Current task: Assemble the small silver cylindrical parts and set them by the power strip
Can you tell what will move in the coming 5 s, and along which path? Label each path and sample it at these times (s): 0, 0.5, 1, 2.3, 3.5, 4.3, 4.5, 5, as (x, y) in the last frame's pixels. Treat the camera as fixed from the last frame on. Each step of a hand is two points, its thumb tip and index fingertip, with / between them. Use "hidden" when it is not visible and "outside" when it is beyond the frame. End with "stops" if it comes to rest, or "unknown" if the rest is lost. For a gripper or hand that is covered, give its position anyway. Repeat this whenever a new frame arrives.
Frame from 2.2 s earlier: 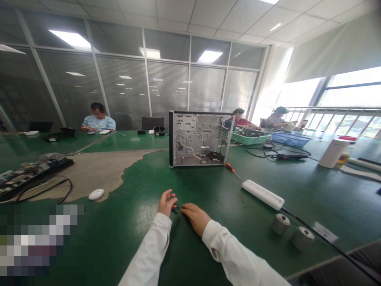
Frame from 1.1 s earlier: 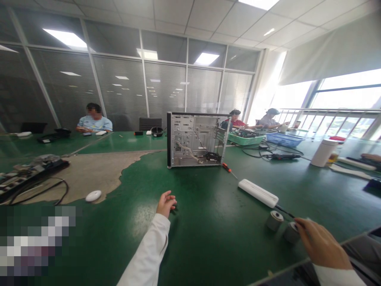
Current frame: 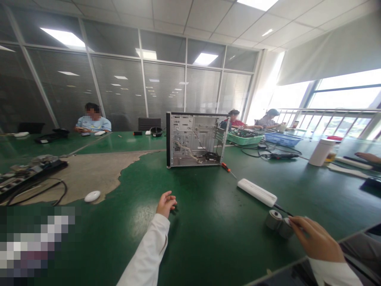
small silver cylinder: (273, 219) (273, 219) (274, 217) (241, 205) (179, 202) (178, 199) (175, 197) (176, 196)
small silver cylinder: (286, 227) (287, 227) (278, 216) stops
left hand: (175, 200)/(172, 193) (175, 200)/(172, 193) (175, 200)/(172, 193) (176, 200)/(173, 193) (181, 204)/(184, 195) (179, 198)/(173, 191) (175, 195)/(170, 192) (174, 194)/(170, 193)
right hand: (292, 225)/(290, 220) (285, 232)/(289, 219) (274, 220)/(281, 203) (237, 210)/(237, 203) (184, 209)/(180, 189) (182, 210)/(181, 189) (182, 211)/(180, 190) (183, 204)/(181, 194)

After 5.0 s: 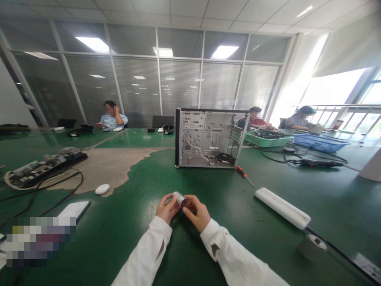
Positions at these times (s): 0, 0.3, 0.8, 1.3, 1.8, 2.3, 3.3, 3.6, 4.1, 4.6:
left hand: (178, 197)/(174, 195) (179, 198)/(177, 197) (181, 198)/(181, 199) stops

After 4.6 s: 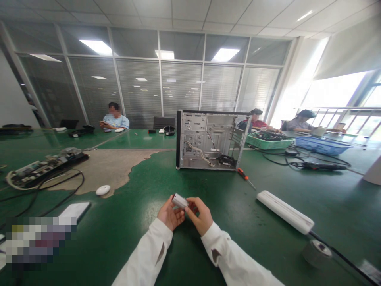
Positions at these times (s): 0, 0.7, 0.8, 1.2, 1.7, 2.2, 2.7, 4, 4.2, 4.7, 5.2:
small silver cylinder: (180, 202) (182, 203) (183, 203) (182, 204) (183, 202) (187, 208) stops
left hand: (174, 195)/(182, 200) (177, 197)/(183, 202) (177, 197)/(183, 202) (177, 198)/(183, 203) (182, 201)/(180, 199) (191, 219)/(188, 198) (186, 218)/(191, 199) (187, 222)/(188, 202) (189, 223)/(189, 204) (191, 221)/(189, 209) (191, 220)/(189, 210)
right hand: (188, 210)/(187, 202) (187, 212)/(187, 200) (187, 210)/(188, 199) (189, 205)/(188, 199) (191, 203)/(190, 199) (188, 207)/(188, 200) (188, 213)/(188, 196) (190, 209)/(186, 204) (190, 207)/(187, 203) (206, 193)/(204, 194) (191, 207)/(189, 205)

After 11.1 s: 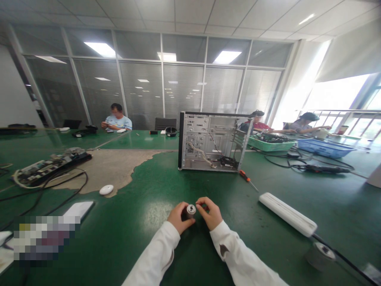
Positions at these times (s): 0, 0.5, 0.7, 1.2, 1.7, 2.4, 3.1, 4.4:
right hand: (199, 206)/(197, 205) (199, 207)/(197, 207) (199, 208)/(197, 207) (199, 210)/(198, 209) (199, 211)/(197, 211) (199, 212)/(197, 212) (199, 213)/(197, 213) (192, 218)/(189, 205)

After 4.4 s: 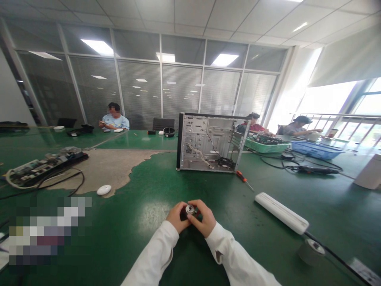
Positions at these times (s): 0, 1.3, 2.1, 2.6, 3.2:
small silver cylinder: (190, 211) (209, 229) outside outside outside
right hand: (191, 217)/(188, 205) (208, 237)/(205, 220) outside/(336, 271) (311, 281)/(325, 259) (192, 216)/(190, 200)

